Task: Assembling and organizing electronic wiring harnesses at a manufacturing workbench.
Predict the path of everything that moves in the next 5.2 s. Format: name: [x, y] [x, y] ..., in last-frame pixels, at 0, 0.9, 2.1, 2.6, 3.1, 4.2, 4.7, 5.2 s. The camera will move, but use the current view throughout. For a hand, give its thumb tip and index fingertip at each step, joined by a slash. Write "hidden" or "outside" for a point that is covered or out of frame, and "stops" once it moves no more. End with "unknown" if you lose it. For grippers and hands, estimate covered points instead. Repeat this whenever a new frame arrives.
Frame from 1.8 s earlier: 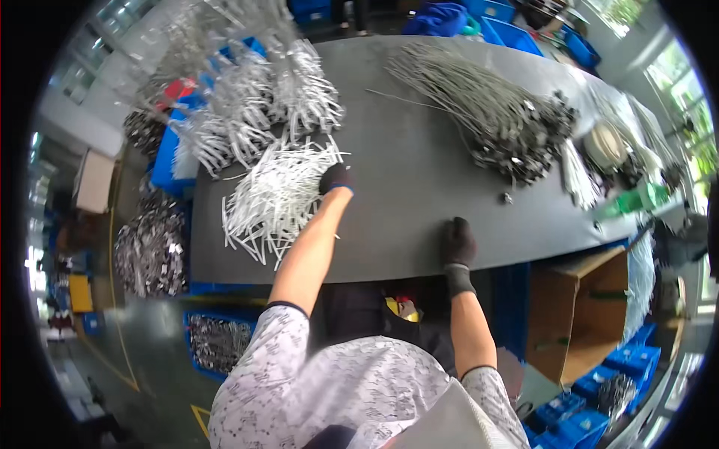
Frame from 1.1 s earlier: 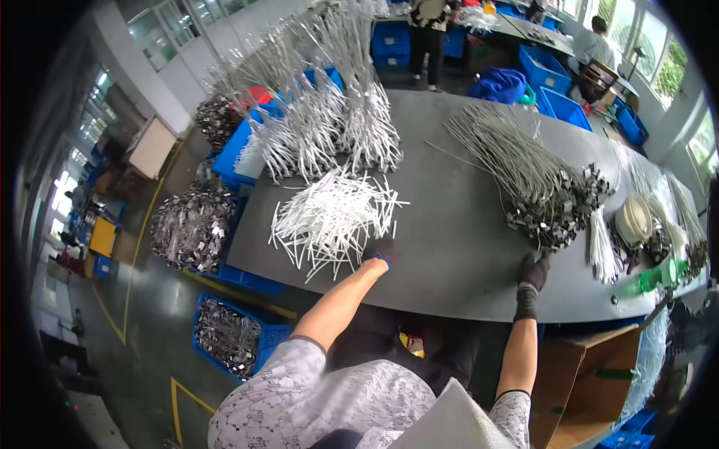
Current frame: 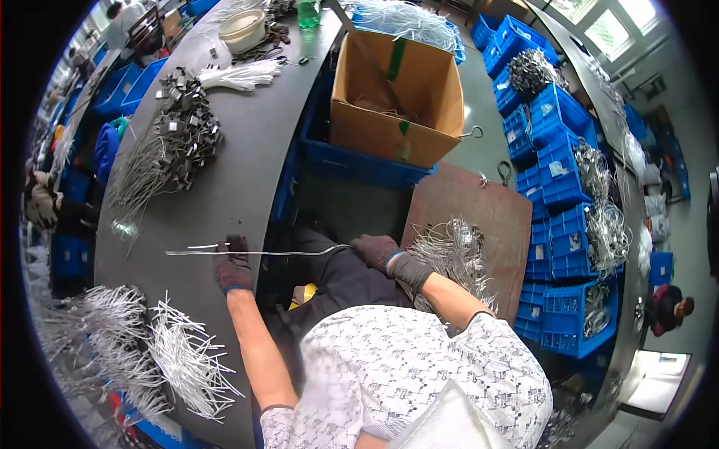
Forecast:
grey wire with metal clip: [270, 254] [213, 262] [159, 248] [157, 261] stops
grey wire with metal clip: hidden hidden hidden hidden hidden [316, 200] [226, 252] [232, 253]
white sleeve tube: [208, 246] [194, 251] [216, 252] [197, 269] stops
white sleeve tube: hidden hidden hidden hidden hidden hidden [152, 281] [142, 296]
left hand: [219, 243]/[222, 239] [217, 241]/[224, 242] [233, 253]/[243, 251] [201, 299]/[202, 305] [208, 325]/[208, 331] [209, 310]/[214, 309] [164, 275]/[165, 272] [155, 283]/[157, 280]
right hand: [361, 251]/[359, 246] [324, 239]/[324, 234] [243, 257]/[237, 246] [212, 152]/[209, 140] [219, 157]/[214, 146] [386, 234]/[385, 233] [320, 231]/[319, 228] [340, 228]/[343, 227]

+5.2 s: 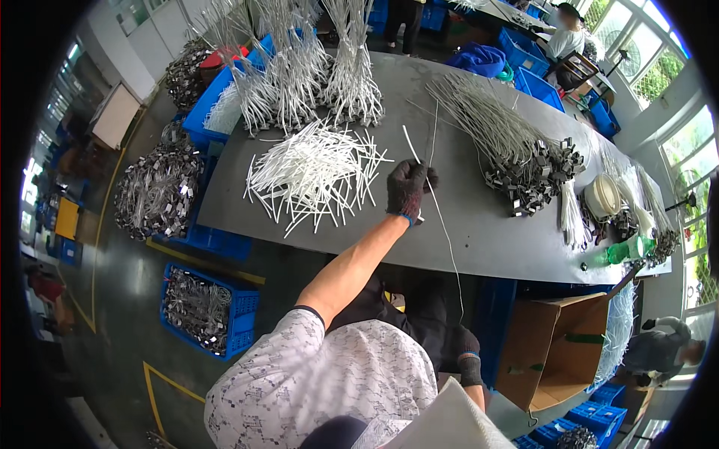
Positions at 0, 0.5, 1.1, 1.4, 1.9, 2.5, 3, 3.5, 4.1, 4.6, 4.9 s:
grey wire with metal clip: [449, 247] [459, 202] [436, 168] [420, 157] stops
grey wire with metal clip: hidden hidden hidden hidden [497, 253] [465, 254] [463, 259] [454, 177] [429, 166] stops
grey wire with metal clip: hidden hidden hidden hidden hidden hidden hidden hidden hidden [509, 232] [475, 292]
white sleeve tube: [410, 146] [466, 236] [434, 206] [430, 204] [430, 204] [430, 204] [430, 204] [430, 204] [430, 204] [430, 204] hidden
white sleeve tube: hidden hidden hidden hidden [376, 191] [419, 165] [446, 197] [453, 239] [418, 203] [418, 203] hidden
left hand: [424, 164]/[425, 166] [473, 246]/[467, 253] [433, 217]/[429, 218] [366, 198]/[358, 200] [385, 203]/[384, 210] [441, 180]/[444, 182] [459, 205]/[459, 212] [460, 259]/[460, 259] [398, 199]/[392, 200] [372, 203]/[368, 205] [399, 208]/[399, 209]
right hand: [454, 330]/[454, 331] [463, 292]/[465, 285] [505, 220]/[520, 212] [504, 221]/[511, 221] [463, 302]/[462, 296] [456, 331]/[457, 330] [445, 336]/[448, 332] [464, 259]/[459, 249] [516, 218]/[522, 211] [491, 276]/[492, 271] [451, 359]/[451, 358]

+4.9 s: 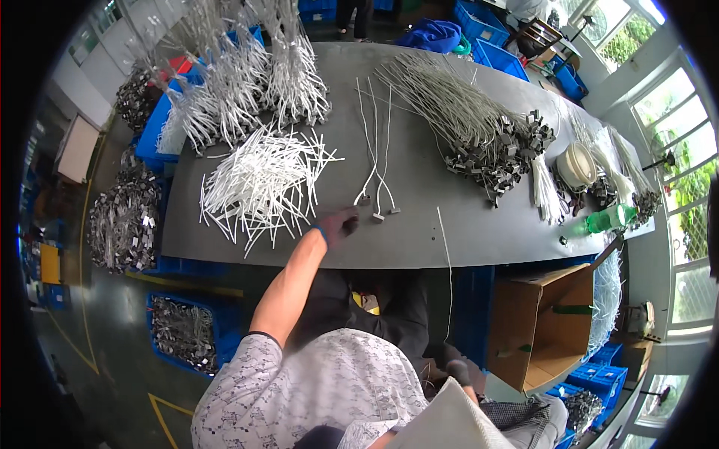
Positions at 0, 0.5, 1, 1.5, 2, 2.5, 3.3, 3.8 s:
grey wire with metal clip: [451, 281] [424, 250] [420, 257] [424, 266] [427, 258] [446, 187] [376, 159] hidden
white sleeve tube: [362, 193] [362, 160] [359, 147] [352, 157] [386, 161] [440, 250] [378, 201] hidden
left hand: [356, 208]/[357, 209] [387, 175]/[388, 175] [373, 168]/[374, 168] [368, 173]/[370, 173] [402, 188]/[403, 188] [448, 249]/[442, 253] [331, 196]/[325, 198] [322, 202]/[317, 204]
right hand: [436, 350]/[436, 348] [430, 328]/[433, 325] [429, 337]/[434, 335] [427, 337]/[431, 333] [429, 339]/[436, 337] [442, 275]/[444, 264] [482, 200]/[491, 189] [463, 240]/[468, 238]

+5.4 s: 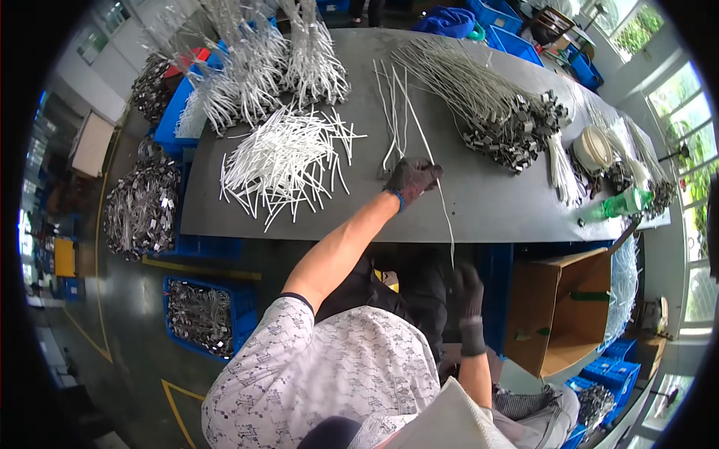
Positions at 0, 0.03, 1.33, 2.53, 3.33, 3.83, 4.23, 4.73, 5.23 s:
grey wire with metal clip: [436, 180] [437, 174] [393, 143] hidden hidden hidden hidden hidden hidden
grey wire with metal clip: hidden hidden hidden [470, 252] [443, 201] [429, 114] [398, 138] hidden hidden
grey wire with metal clip: hidden hidden hidden hidden hidden hidden hidden [512, 197] [479, 278]
left hand: [437, 168]/[435, 178] [444, 178]/[440, 187] [333, 174]/[331, 161] [411, 183]/[411, 184] [437, 169]/[438, 177] [441, 197]/[435, 202] [334, 180]/[325, 181] [322, 181]/[319, 183] [348, 183]/[350, 182]
right hand: [455, 281]/[459, 276] [457, 269]/[461, 263] [514, 163]/[525, 157] [452, 333]/[454, 332] [451, 295]/[451, 288] [449, 195]/[440, 193] [502, 185]/[522, 176] [499, 241]/[496, 238] [448, 356]/[449, 354]

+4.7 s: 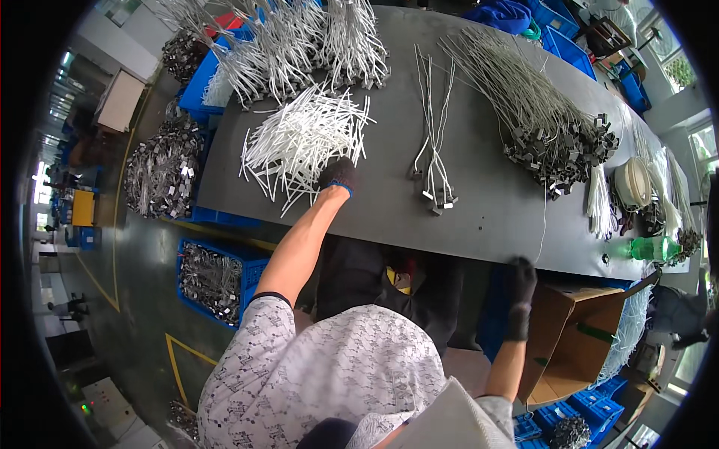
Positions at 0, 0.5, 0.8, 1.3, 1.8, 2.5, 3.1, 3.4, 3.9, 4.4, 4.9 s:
grey wire with metal clip: [544, 219] [493, 291] [480, 230] [463, 250] [451, 133] [450, 135] [432, 141] hidden hidden hidden hidden
grey wire with metal clip: hidden hidden hidden hidden hidden hidden hidden [547, 204] [503, 277] [461, 240] [468, 242]
white sleeve tube: hidden [375, 167] [395, 165] [441, 162] [470, 222] [460, 201] hidden hidden hidden hidden hidden
white sleeve tube: hidden hidden hidden hidden hidden hidden hidden hidden [385, 147] [412, 130] [456, 166]
left hand: [348, 169]/[345, 170] [374, 177]/[378, 175] [447, 198]/[448, 198] [449, 171]/[449, 178] [475, 240]/[476, 239] [463, 223]/[465, 227] [354, 174]/[344, 171] [355, 172]/[349, 173] [386, 169]/[388, 168] [435, 150]/[438, 151] [465, 192]/[464, 198]
right hand: [521, 262]/[518, 258] [446, 361]/[447, 360] [463, 317]/[464, 314] [454, 326]/[459, 322] [487, 245]/[482, 238] [465, 223]/[462, 213] [545, 188]/[553, 190] [536, 220]/[541, 218] [462, 341]/[461, 334] [469, 317]/[471, 314] [461, 321]/[464, 318]

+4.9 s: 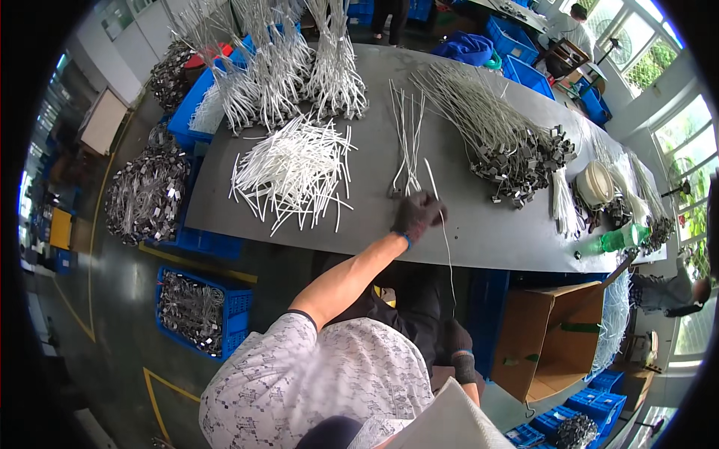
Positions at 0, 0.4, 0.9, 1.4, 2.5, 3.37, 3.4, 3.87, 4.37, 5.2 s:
grey wire with metal clip: [447, 247] [474, 152] [416, 161] hidden hidden hidden hidden hidden hidden hidden
grey wire with metal clip: hidden hidden hidden [502, 214] [450, 245] [412, 163] [411, 160] [412, 174] hidden hidden
white sleeve tube: [431, 180] [457, 239] hidden hidden hidden hidden hidden hidden hidden hidden
white sleeve tube: hidden hidden hidden hidden [432, 175] [425, 227] [422, 223] [427, 216] stops
left hand: [441, 201]/[441, 207] [451, 267]/[454, 262] [395, 212]/[391, 207] [339, 224]/[334, 224] [442, 194]/[439, 202] [436, 243]/[431, 244] [433, 239]/[428, 241] [388, 206]/[384, 201] [348, 197]/[338, 203] [346, 204]/[351, 205]
right hand: [448, 330]/[449, 327] [465, 250]/[463, 244] [493, 197]/[503, 194] [481, 249]/[477, 249] [444, 336]/[446, 334] [437, 254]/[449, 236] [438, 253]/[449, 236] [516, 222]/[531, 215] [523, 221]/[524, 219] [478, 370]/[480, 369]

